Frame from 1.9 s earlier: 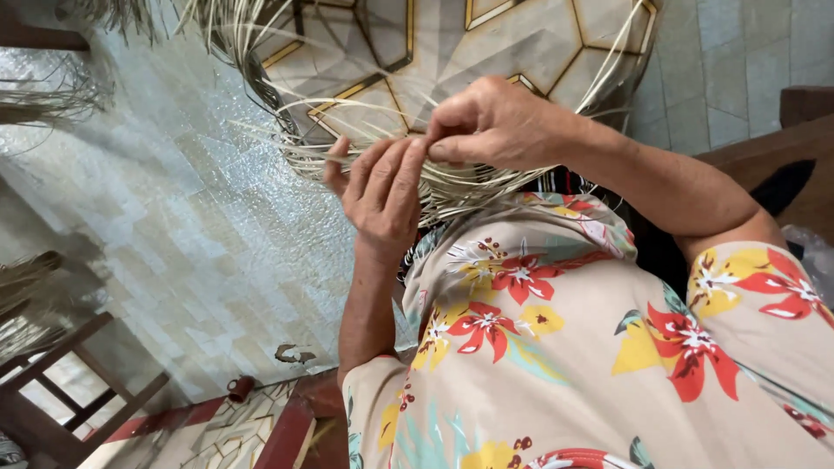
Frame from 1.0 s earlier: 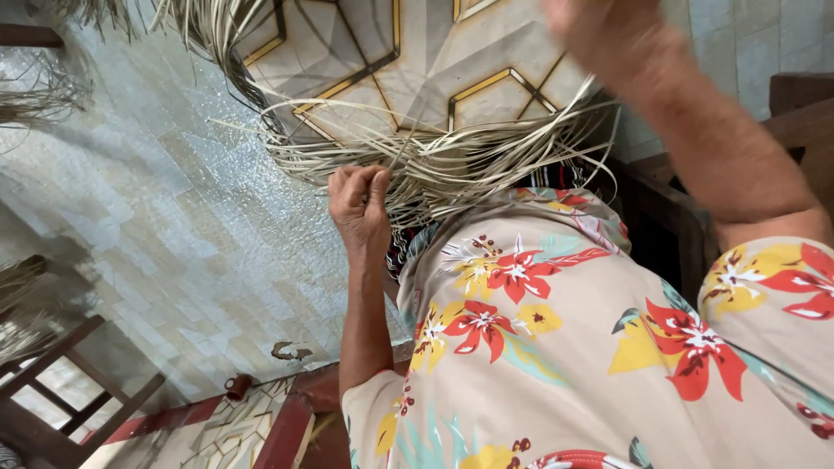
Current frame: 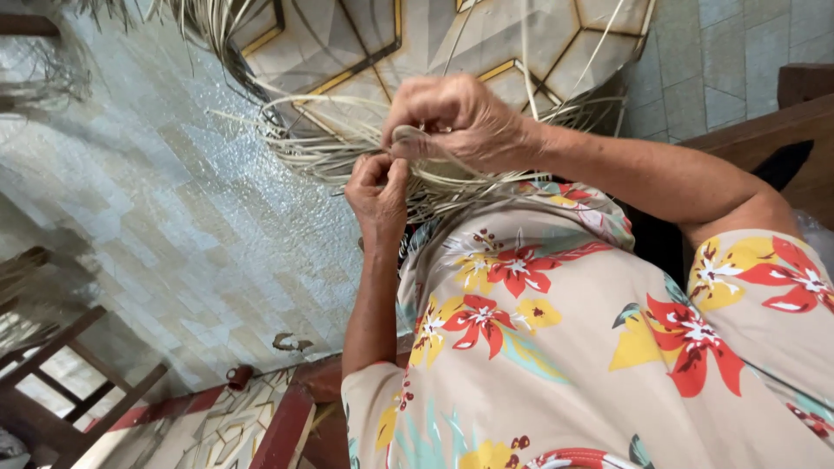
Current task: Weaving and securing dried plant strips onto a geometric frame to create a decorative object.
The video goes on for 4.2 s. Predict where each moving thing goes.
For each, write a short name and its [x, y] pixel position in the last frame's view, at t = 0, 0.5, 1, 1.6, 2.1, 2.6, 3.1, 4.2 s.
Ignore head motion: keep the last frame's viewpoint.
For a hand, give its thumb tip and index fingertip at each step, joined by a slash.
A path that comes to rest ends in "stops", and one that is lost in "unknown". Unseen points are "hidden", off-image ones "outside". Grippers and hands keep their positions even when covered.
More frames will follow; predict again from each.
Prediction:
partly woven bundle of dried plant strips: [427, 172] [427, 170] [427, 177] [426, 173] [425, 183] [436, 167] [439, 153] [422, 174]
right hand: [393, 158]/[383, 150] [403, 145]/[404, 153] [407, 160]/[414, 161] [400, 154]/[395, 152] [411, 160]/[420, 162] [377, 14]/[374, 39] [563, 62]/[584, 19] [429, 133]/[422, 131]

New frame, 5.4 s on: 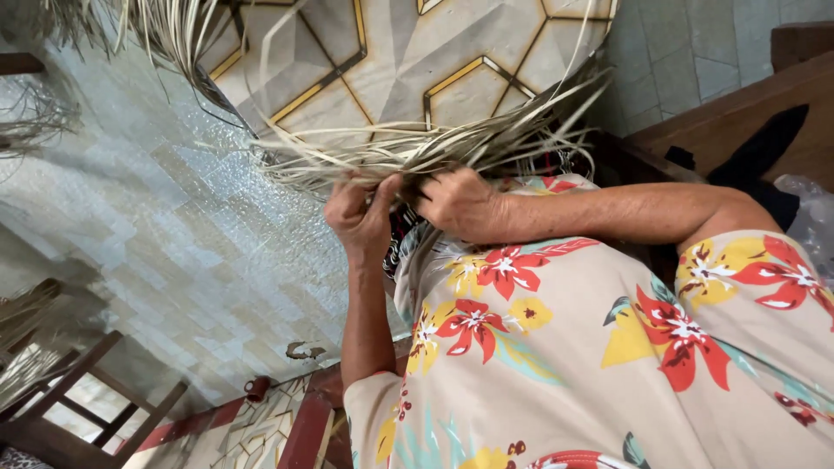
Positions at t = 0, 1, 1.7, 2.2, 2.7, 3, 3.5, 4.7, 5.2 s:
partly woven bundle of dried plant strips: [410, 162] [404, 169] [390, 161] [399, 167] [394, 171] [397, 173] [399, 171] [414, 161] [418, 159]
left hand: [402, 173]/[393, 177] [386, 149]/[386, 174] [411, 168]/[400, 171] [360, 157]/[361, 172] [330, 184]/[356, 192] [376, 185]/[371, 196] [376, 178]/[372, 194] [406, 152]/[301, 150] [413, 147]/[304, 139]
right hand: [419, 206]/[425, 207] [422, 201]/[426, 204] [415, 207]/[399, 187] [425, 204]/[417, 192] [423, 197]/[417, 191] [423, 196]/[419, 191] [422, 195]/[422, 193] [424, 193]/[429, 191] [423, 195]/[431, 195]

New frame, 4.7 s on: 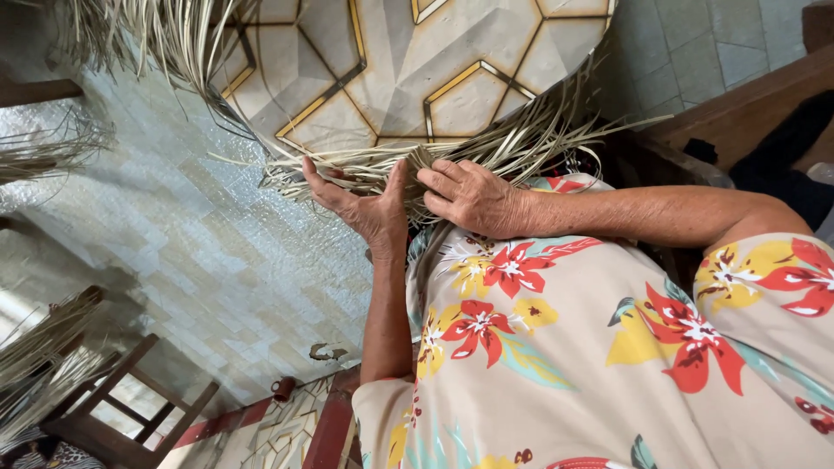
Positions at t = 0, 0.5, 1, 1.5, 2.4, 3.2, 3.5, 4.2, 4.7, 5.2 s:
partly woven bundle of dried plant strips: [414, 165] [418, 163] [419, 162] [418, 161] [387, 174] [393, 169] [397, 162] [378, 151] [381, 166] [379, 189]
left hand: [407, 157]/[305, 160] [413, 152]/[307, 149] [412, 153]/[310, 148] [411, 153]/[311, 145] [336, 190]/[359, 192] [360, 146]/[365, 173] [359, 141]/[356, 175] [376, 220]/[407, 236] [374, 231]/[420, 187] [364, 243]/[403, 230]
right hand: [424, 197]/[429, 195] [423, 198]/[432, 198] [423, 202]/[431, 200] [423, 206]/[425, 203] [435, 184]/[422, 180] [472, 180]/[427, 120] [482, 154]/[459, 125] [453, 144]/[446, 148] [458, 173]/[451, 164] [451, 233]/[460, 178]

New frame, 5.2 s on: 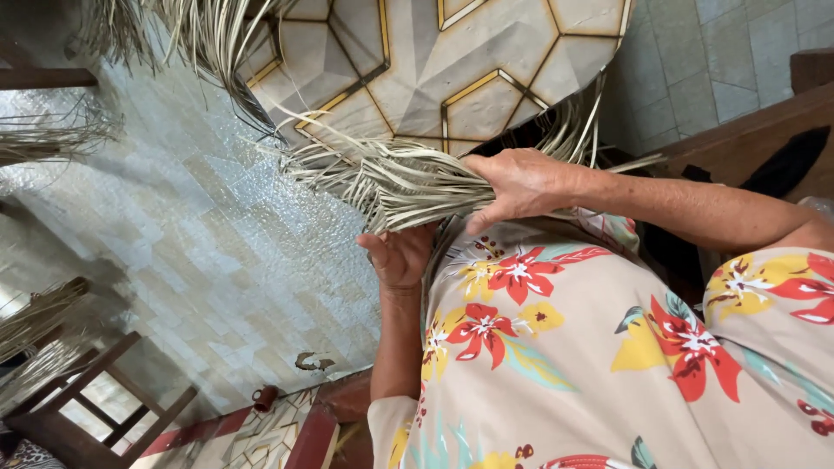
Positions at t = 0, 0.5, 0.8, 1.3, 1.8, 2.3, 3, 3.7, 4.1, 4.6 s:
partly woven bundle of dried plant strips: [397, 180] [432, 179] [449, 124] [419, 108] [430, 146] [421, 153] [395, 134] [391, 127] [389, 134] [387, 144]
left hand: [381, 229]/[420, 218] [232, 169]/[247, 114] [225, 59]/[216, 56] [436, 148]/[400, 83] [424, 175]/[393, 164] [397, 135]/[394, 145] [330, 123]/[366, 124] [388, 160]/[367, 155] [367, 159]/[364, 167] [399, 179]/[380, 179]
right hand: [464, 228]/[474, 178] [494, 189]/[489, 185] [505, 102]/[494, 88] [474, 50]/[455, 34] [517, 106]/[477, 75] [466, 113]/[466, 107] [459, 169]/[445, 151] [463, 165]/[465, 157] [459, 176]/[457, 169] [454, 197]/[454, 188]

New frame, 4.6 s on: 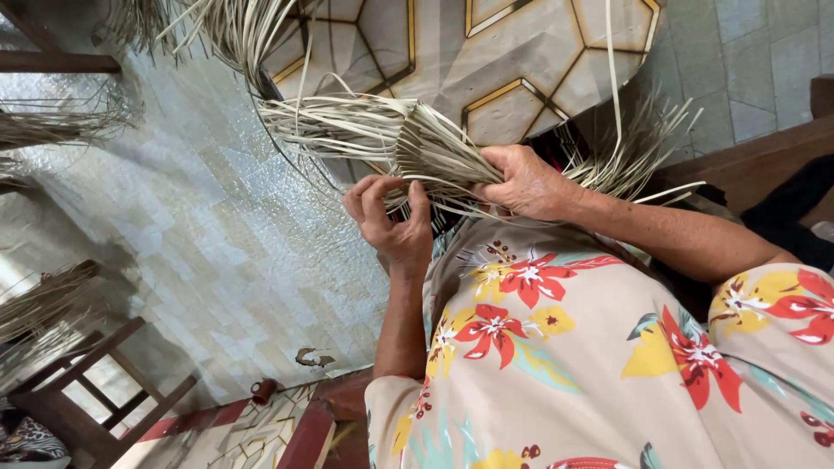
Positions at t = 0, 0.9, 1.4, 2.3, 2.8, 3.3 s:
left hand: [419, 178]/[401, 177] [405, 167]/[398, 179] [400, 156]/[398, 177] [412, 150]/[399, 187] [401, 148]/[395, 182] [423, 210]/[414, 243]
right hand: [471, 200]/[471, 191] [472, 200]/[479, 199] [478, 202]/[481, 200] [475, 203]/[472, 191] [471, 191]/[467, 158] [497, 180]/[475, 133]

